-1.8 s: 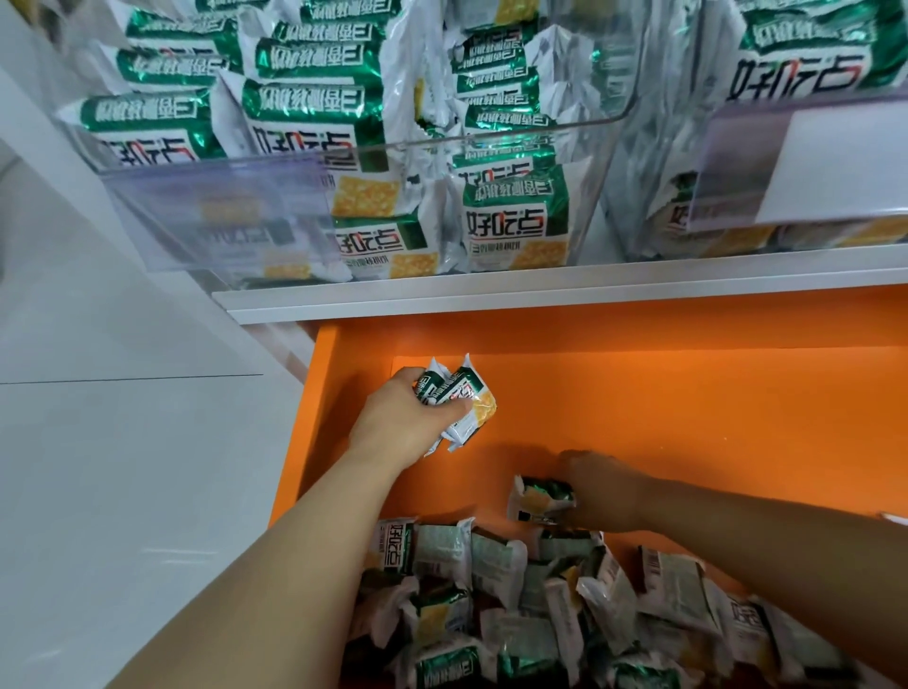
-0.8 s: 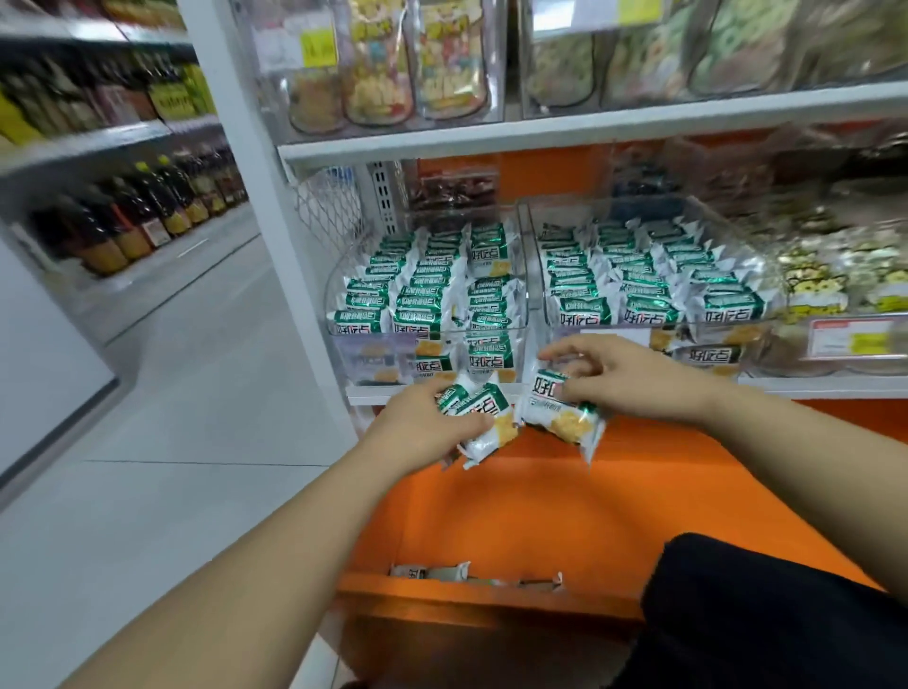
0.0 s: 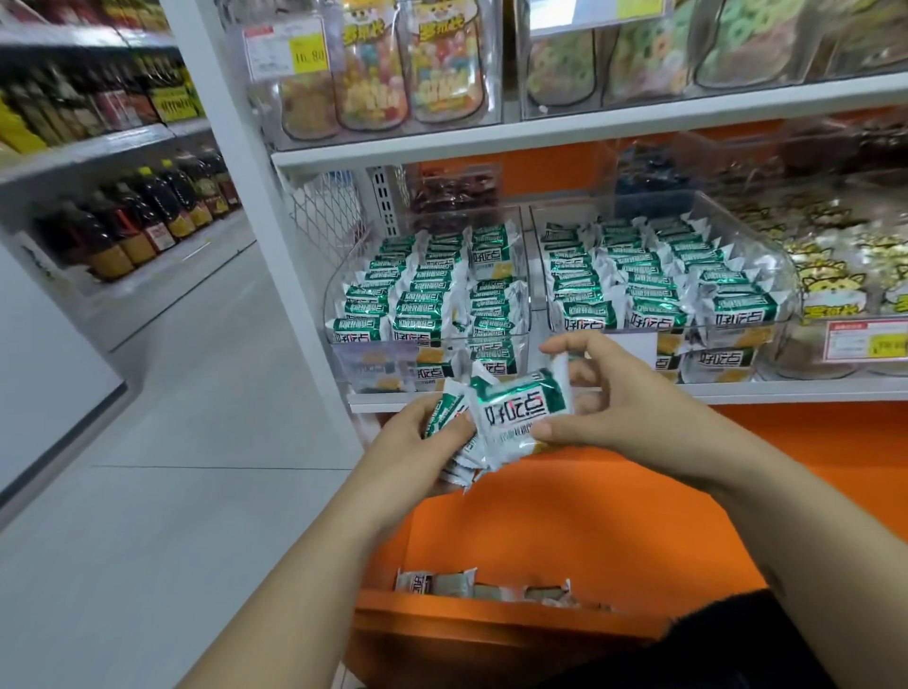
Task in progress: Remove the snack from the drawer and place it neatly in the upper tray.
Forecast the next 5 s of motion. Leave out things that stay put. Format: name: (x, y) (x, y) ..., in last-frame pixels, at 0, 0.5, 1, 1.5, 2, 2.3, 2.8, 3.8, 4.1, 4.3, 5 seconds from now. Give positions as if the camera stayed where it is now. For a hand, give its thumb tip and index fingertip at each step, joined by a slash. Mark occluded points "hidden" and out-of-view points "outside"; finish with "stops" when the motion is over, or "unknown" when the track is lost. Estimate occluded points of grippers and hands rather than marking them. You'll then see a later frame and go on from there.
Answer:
bunch of green-white cracker packets: (457, 430) (466, 395) (493, 401) (484, 335) (483, 259) (492, 244) (498, 275) (503, 278) (493, 284) stops
green-white cracker packet: (519, 412) (515, 423) (504, 408) (490, 341) (489, 267) (495, 251) (500, 281) (504, 287) (493, 291) stops
left hand: (475, 409)/(472, 391) (480, 409)/(470, 370) (532, 428)/(497, 366) (522, 358)/(477, 276) (484, 297)/(478, 220) (480, 277)/(486, 208) (484, 297)/(505, 240) (497, 290)/(502, 246) (485, 272)/(493, 227) (467, 315)/(481, 299) (396, 488)/(412, 485)
right hand: (526, 423)/(531, 348) (526, 423)/(518, 395) (521, 396)/(511, 361) (511, 301)/(499, 274) (554, 274)/(518, 253) (555, 273)/(514, 254) (553, 280)/(512, 258) (548, 283)/(512, 252) (547, 275)/(524, 251) (530, 311)/(516, 317) (481, 542)/(471, 525)

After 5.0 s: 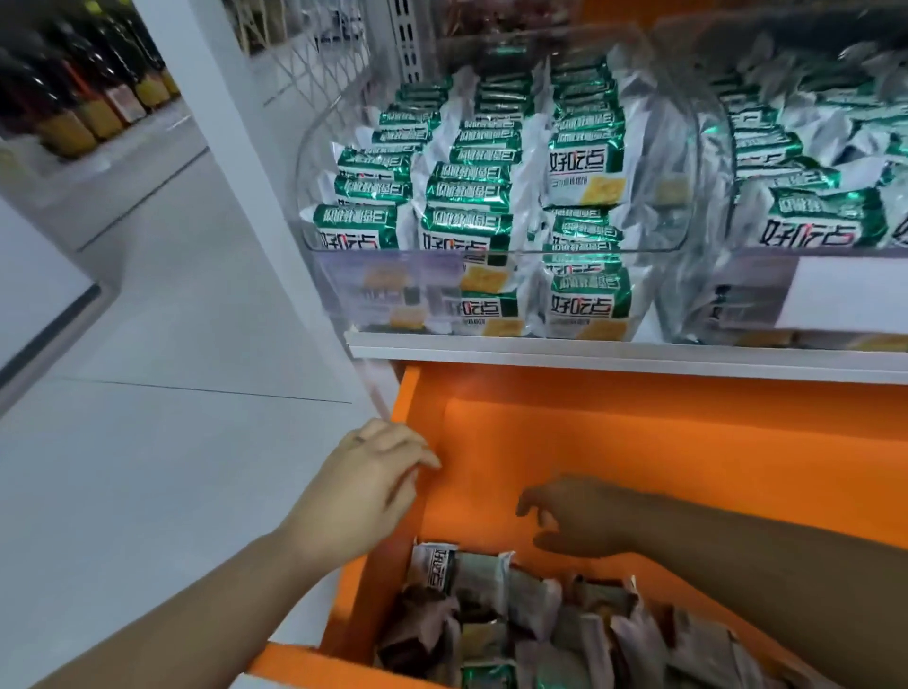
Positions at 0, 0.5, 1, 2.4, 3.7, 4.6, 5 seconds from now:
bunch of green-white cracker packets: (504, 590) (480, 575) (488, 506) (684, 610) (594, 82) (601, 194) (595, 200)
left hand: (417, 474)/(439, 467) (420, 466)/(438, 464) (428, 461)/(446, 458) (626, 496)/(680, 477) (595, 134)/(560, 13) (601, 182)/(622, 132) (602, 177)/(613, 125)
right hand: (528, 536)/(511, 506) (479, 583)/(477, 551) (501, 495)/(481, 474) outside (742, 284)/(730, 206) (734, 271)/(720, 197) (770, 238)/(738, 191)

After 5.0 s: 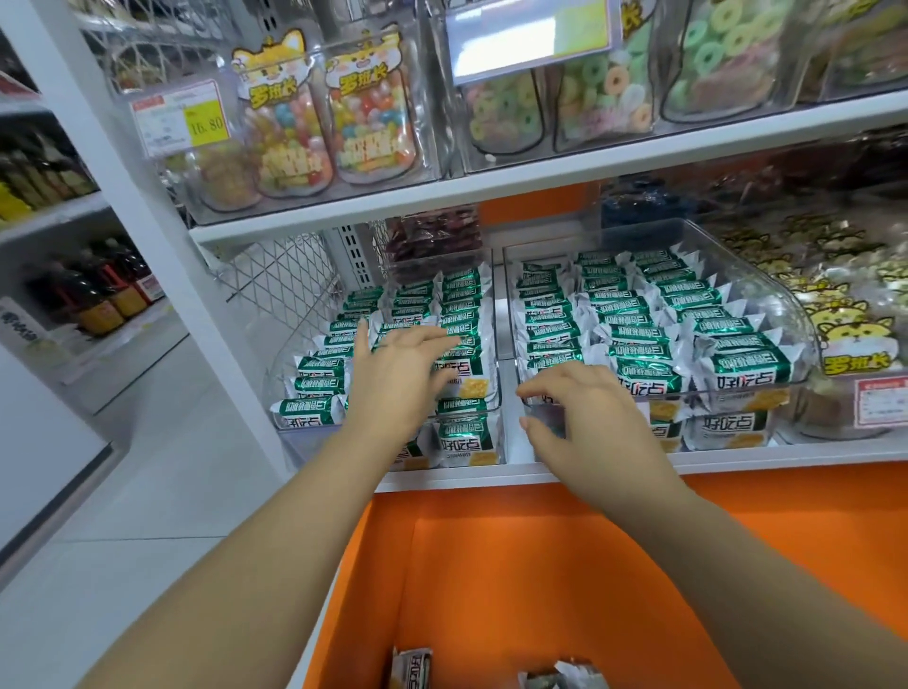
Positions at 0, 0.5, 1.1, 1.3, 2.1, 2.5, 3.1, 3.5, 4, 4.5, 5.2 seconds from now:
pair of green-white cracker packets: (411, 669) (411, 669) (413, 676) (413, 680) outside (449, 651) (444, 536) (421, 550) (434, 553) (455, 371) (467, 394)
left hand: (454, 365)/(459, 332) (361, 568)/(368, 549) (353, 583)/(363, 562) (354, 584)/(363, 562) (355, 584)/(362, 560) (357, 589)/(365, 552) (399, 565)/(407, 513) (346, 563)/(349, 507) (386, 520)/(383, 464) (385, 471)/(369, 403) (376, 472)/(369, 406)
right hand: (523, 406)/(509, 379) (500, 578)/(485, 566) (415, 666)/(429, 616) (410, 676)/(424, 659) outside (439, 656)/(427, 628) (428, 543)/(412, 513) (438, 562)/(434, 481) (404, 611)/(399, 551) (436, 383)/(437, 352) (442, 439)/(454, 376)

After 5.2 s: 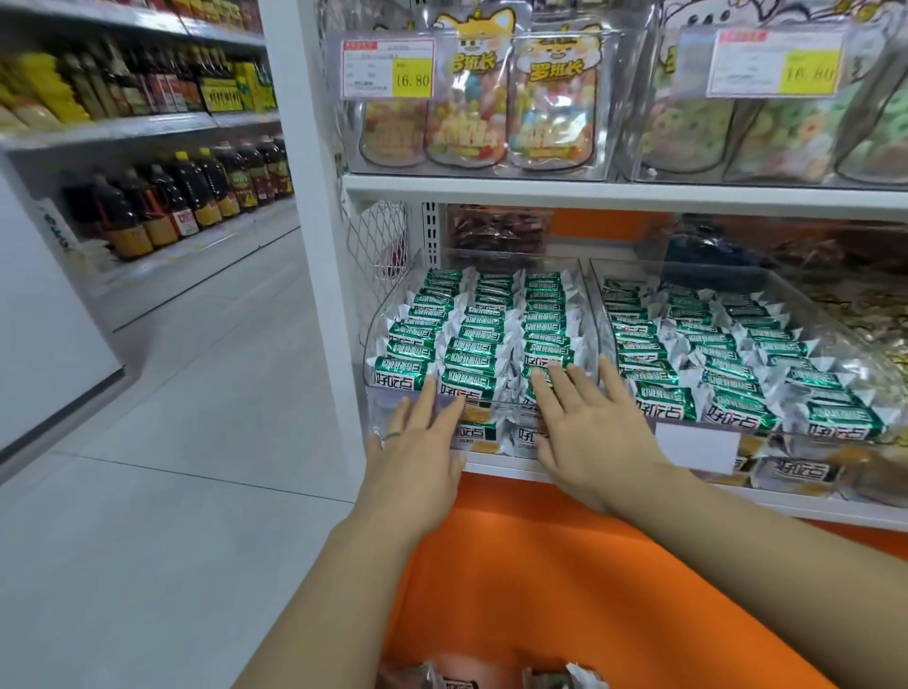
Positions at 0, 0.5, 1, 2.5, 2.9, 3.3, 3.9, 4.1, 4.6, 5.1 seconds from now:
bunch of green-white cracker packets: hidden hidden hidden (578, 634) (596, 566) (577, 539) (519, 514) (524, 517) (569, 483) (546, 481)
left hand: (461, 445)/(463, 381) (461, 459)/(465, 388) (412, 579)/(410, 529) (467, 583)/(462, 528) (594, 640)/(587, 525) (609, 593)/(575, 521) (518, 502)/(492, 465) (517, 502)/(499, 478) (534, 477)/(506, 468) (543, 484)/(482, 420)
right hand: (535, 427)/(546, 371) (532, 447)/(527, 352) (567, 576)/(549, 554) (580, 656)/(555, 603) (586, 635)/(563, 556) (572, 588)/(547, 517) (643, 536)/(645, 429) (654, 531)/(645, 444) (620, 463)/(646, 425) (575, 478)/(540, 476)

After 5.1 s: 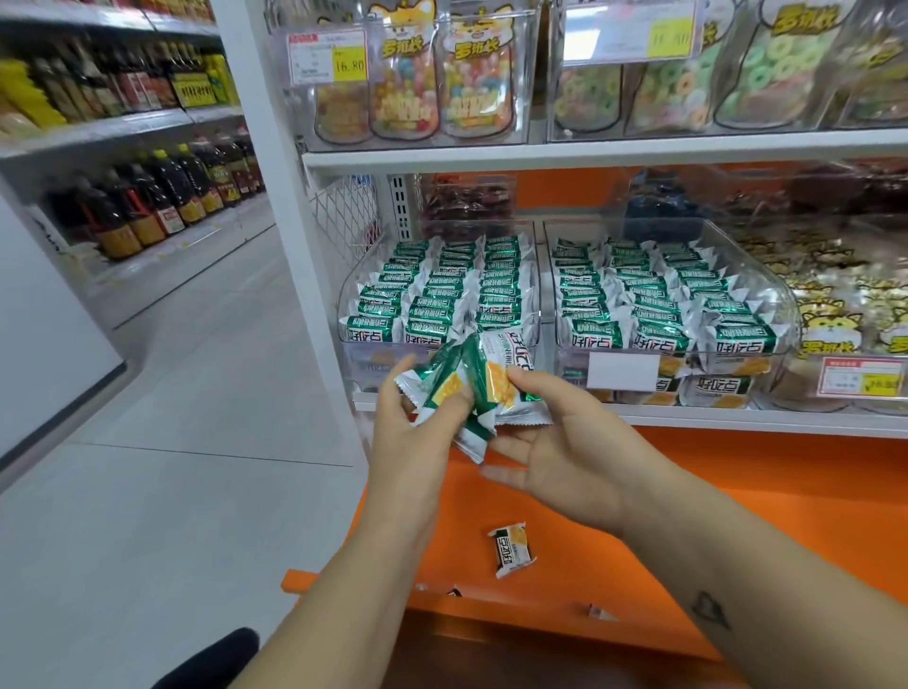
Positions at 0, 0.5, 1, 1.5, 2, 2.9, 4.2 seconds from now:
bunch of green-white cracker packets: (475, 386) (480, 386) (531, 373) (513, 380) (488, 420) (486, 398) (401, 240)
left hand: (473, 388)/(428, 348) (447, 374)/(427, 348) (450, 416)/(481, 369) (456, 386)/(457, 363) (454, 405)/(451, 353) (518, 465)/(472, 337) (335, 315)/(337, 289)
right hand: (492, 377)/(470, 382) (517, 378)/(491, 388) (554, 344)/(550, 355) (529, 371)/(550, 391) (495, 463)/(477, 368) (503, 443)/(514, 397) (393, 257)/(406, 216)

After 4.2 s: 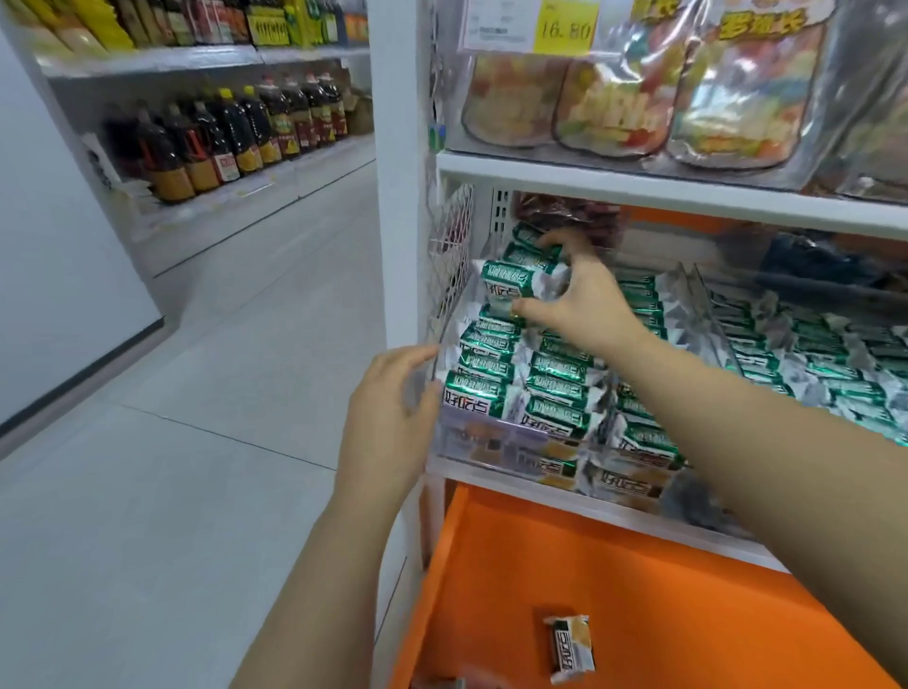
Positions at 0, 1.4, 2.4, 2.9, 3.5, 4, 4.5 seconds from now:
bunch of green-white cracker packets: (519, 270) (515, 244) (518, 244) (516, 251) (516, 251) hidden hidden
single green-white cracker packet: (570, 646) (570, 646) (570, 646) (570, 646) (564, 633) (565, 674) outside
left hand: (436, 376)/(441, 338) (434, 359)/(452, 339) (435, 362)/(453, 342) (419, 432)/(431, 418) (444, 624)/(451, 576) (443, 609)/(452, 580) (441, 604)/(453, 580)
right hand: (512, 297)/(537, 244) (517, 263)/(509, 220) (501, 295)/(499, 251) (503, 337)/(489, 318) (561, 629)/(541, 601) (557, 655)/(540, 618) outside/(540, 676)

